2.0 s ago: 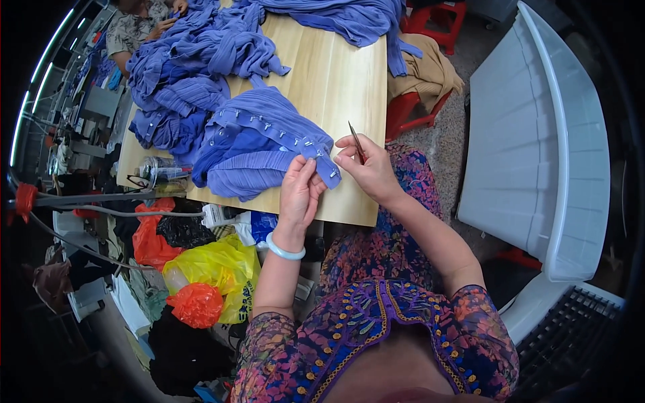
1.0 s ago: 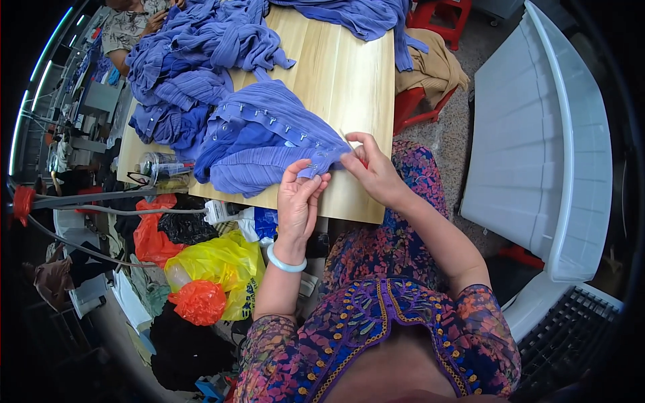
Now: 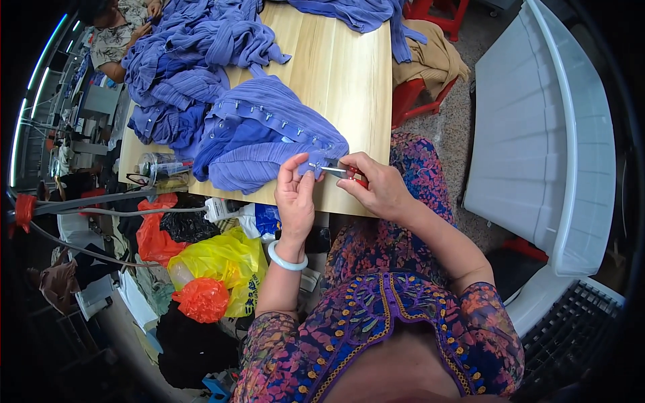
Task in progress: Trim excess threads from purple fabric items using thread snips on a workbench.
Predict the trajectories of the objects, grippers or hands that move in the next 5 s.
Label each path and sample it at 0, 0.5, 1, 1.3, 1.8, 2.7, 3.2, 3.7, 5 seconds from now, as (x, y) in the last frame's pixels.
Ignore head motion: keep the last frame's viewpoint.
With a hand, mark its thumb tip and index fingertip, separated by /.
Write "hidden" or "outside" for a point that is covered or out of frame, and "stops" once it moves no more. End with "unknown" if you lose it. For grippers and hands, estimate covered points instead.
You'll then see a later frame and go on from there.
red-handled thread snips: (346, 172) (343, 174) (352, 167) (386, 27) (362, 149) (366, 152) (371, 160) (360, 162) (363, 182)
purple ribbed garment with buttonholes: (263, 132) (265, 133) (264, 128) (273, 137) (273, 134) (272, 136) (272, 134) stops
right hand: (344, 184)/(347, 163) (343, 186)/(345, 168) (348, 175)/(350, 160) (369, 43)/(379, 32) (355, 155)/(358, 144) (362, 160)/(362, 152) (361, 171)/(365, 149) (347, 176)/(348, 153) (365, 192)/(365, 173)

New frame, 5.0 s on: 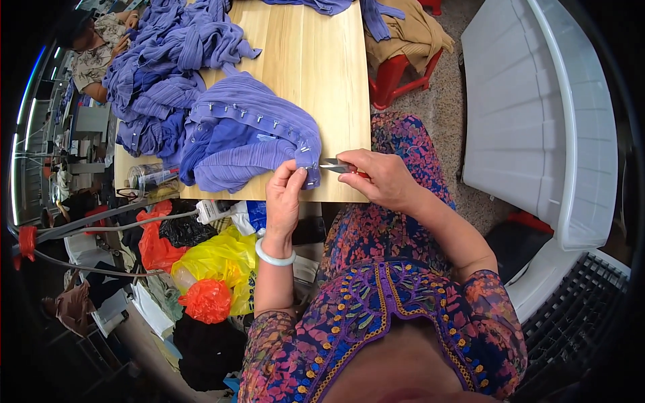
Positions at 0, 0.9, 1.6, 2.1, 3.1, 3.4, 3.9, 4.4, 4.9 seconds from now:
red-handled thread snips: (343, 167) (332, 179) (332, 182) (334, 182) (335, 181) (347, 167) (354, 149) (356, 148) (348, 165)
left hand: (303, 169)/(310, 164) (305, 180)/(312, 182) (306, 181)/(313, 182) (306, 181)/(314, 182) (306, 184)/(316, 182) (312, 181)/(318, 182) (319, 189)/(321, 186) (323, 166)/(318, 168) (319, 171)/(321, 165)
right hand: (346, 178)/(344, 158) (341, 186)/(336, 172) (340, 188)/(334, 174) (342, 188)/(336, 175) (340, 189)/(335, 176) (341, 184)/(339, 160) (349, 154)/(349, 141) (354, 154)/(355, 141) (347, 172)/(350, 159)

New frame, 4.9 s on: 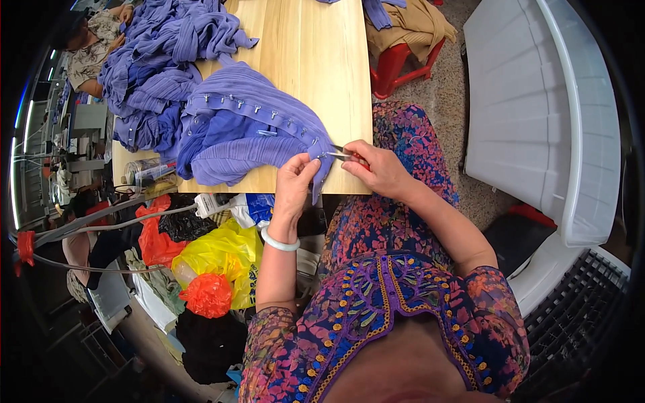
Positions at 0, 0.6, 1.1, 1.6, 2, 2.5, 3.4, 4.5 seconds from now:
red-handled thread snips: (349, 156) (340, 161) (341, 162) (341, 140) (326, 145) (341, 136) (326, 139) (342, 152)
left hand: (319, 162)/(322, 157) (310, 166)/(314, 159) (315, 169)/(320, 162) (331, 175)/(329, 159) (316, 162)/(315, 152) (324, 148)/(320, 154) (315, 161)/(312, 161) (300, 163)/(303, 154)
right hand: (348, 164)/(351, 149) (341, 172)/(342, 159) (340, 171)/(341, 160) (333, 150)/(338, 136) (324, 158)/(321, 145) (338, 145)/(338, 133) (323, 147)/(322, 131) (337, 161)/(339, 143)

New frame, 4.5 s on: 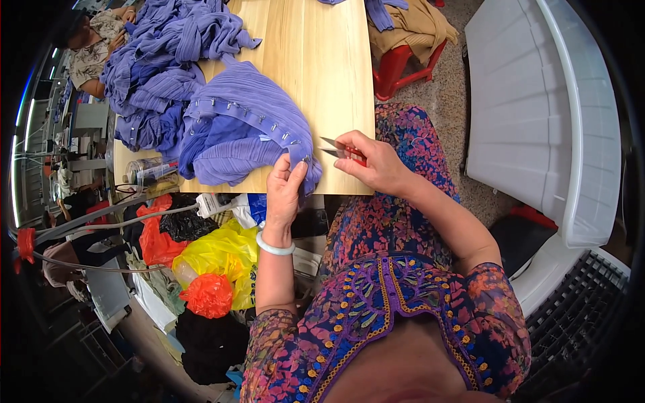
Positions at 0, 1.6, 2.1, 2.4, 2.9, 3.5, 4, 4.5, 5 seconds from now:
red-handled thread snips: (345, 152) (333, 156) (339, 142) (352, 133) (347, 144) (323, 159) (340, 141) (333, 136) (331, 132)
left hand: (302, 163)/(306, 155) (320, 157)/(322, 156) (312, 156)/(317, 145) (311, 156)/(317, 145) (312, 157)/(317, 150) (319, 162)/(322, 165) (320, 163)/(319, 166) (325, 161)/(316, 165) (326, 162)/(313, 162)
right hand: (339, 162)/(342, 144) (325, 159)/(326, 145) (328, 154)/(330, 145) (339, 144)/(341, 136) (339, 153)/(340, 138) (330, 160)/(313, 142) (330, 154)/(328, 141) (323, 151)/(320, 138) (321, 149)/(318, 136)

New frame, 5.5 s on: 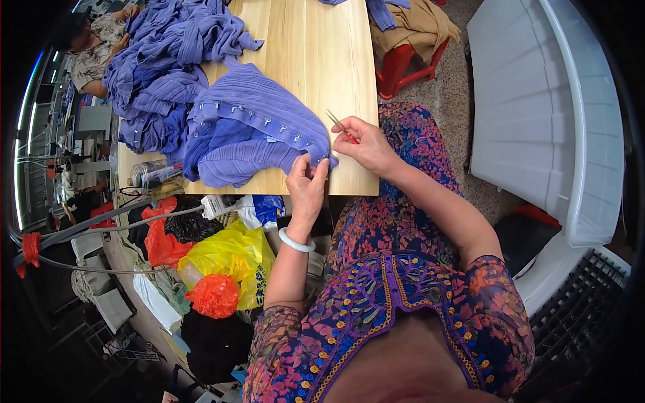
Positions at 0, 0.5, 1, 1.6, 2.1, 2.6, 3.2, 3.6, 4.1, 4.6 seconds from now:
red-handled thread snips: (344, 130) (350, 160) (346, 160) (343, 160) (350, 143) (339, 160) (346, 150) (370, 124) (342, 141) (348, 149)
left hand: (325, 161)/(319, 160) (321, 161)/(318, 158) (322, 161)/(318, 158) (324, 164)/(320, 164) (315, 160)/(320, 159) (314, 158)/(319, 162) (311, 158)/(315, 163) (310, 159)/(314, 166) (322, 163)/(325, 170) (298, 155)/(304, 149)
right hand: (335, 146)/(333, 133) (347, 172)/(348, 155) (345, 172)/(345, 156) (342, 170)/(341, 155) (344, 155)/(348, 140) (330, 173)/(334, 144) (338, 159)/(342, 139) (360, 132)/(364, 120) (327, 152)/(324, 135) (334, 170)/(330, 149)

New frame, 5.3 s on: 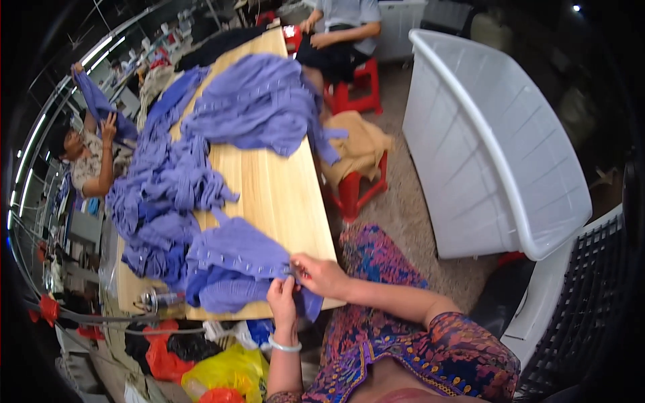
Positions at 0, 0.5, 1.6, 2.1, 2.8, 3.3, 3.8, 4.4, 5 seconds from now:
red-handled thread snips: (294, 270) (301, 258) (308, 248) (305, 278) (303, 283) (302, 285) (307, 269) (309, 270) (305, 282)
left hand: (290, 276)/(293, 277) (309, 274)/(293, 263) (297, 288)/(295, 282) (281, 288)/(283, 281) (284, 292)/(288, 286) (285, 292)/(290, 286) (294, 293)/(294, 284) (290, 288)/(294, 286) (278, 290)/(283, 283)
right hand: (299, 274)/(294, 259) (298, 266)/(296, 252) (297, 264)/(298, 251) (305, 287)/(303, 274) (305, 291)/(300, 279) (307, 291)/(301, 279) (303, 279)/(304, 265) (305, 283)/(302, 270) (307, 290)/(301, 276)

